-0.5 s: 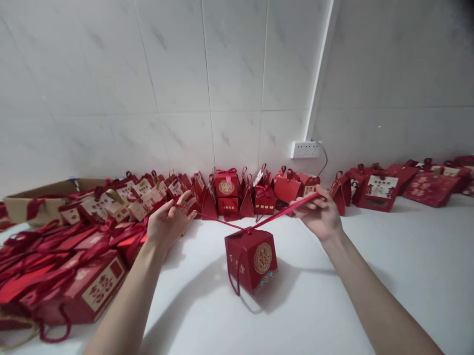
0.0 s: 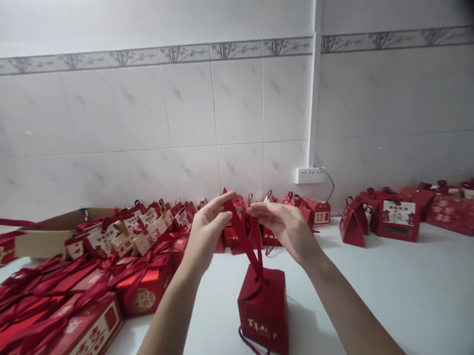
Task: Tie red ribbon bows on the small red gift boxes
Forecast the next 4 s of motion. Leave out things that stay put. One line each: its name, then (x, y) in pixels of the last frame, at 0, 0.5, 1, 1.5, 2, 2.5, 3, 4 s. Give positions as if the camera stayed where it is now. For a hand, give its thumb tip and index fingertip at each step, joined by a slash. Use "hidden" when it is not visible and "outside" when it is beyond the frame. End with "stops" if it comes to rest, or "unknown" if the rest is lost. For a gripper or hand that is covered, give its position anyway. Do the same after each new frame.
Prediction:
small red gift box with cord handle: (264, 308) (250, 327) (255, 329) (253, 330) (255, 321) (260, 315) (254, 301) (255, 320)
red satin ribbon: (256, 266) (248, 280) (254, 290) (255, 297) (246, 292) (246, 293) (246, 280) (239, 291)
left hand: (235, 211)/(237, 193) (232, 211)/(226, 187) (245, 289)/(240, 293) (253, 323)/(243, 302) (240, 281)/(238, 288) (245, 285)/(246, 286) (249, 279)/(246, 279) (242, 283)/(245, 286)
right hand: (266, 203)/(253, 207) (281, 220)/(274, 240) (262, 277)/(254, 284) (254, 298)/(250, 297) (265, 296)/(266, 296) (264, 283)/(268, 286) (260, 267)/(260, 273) (261, 287)/(253, 286)

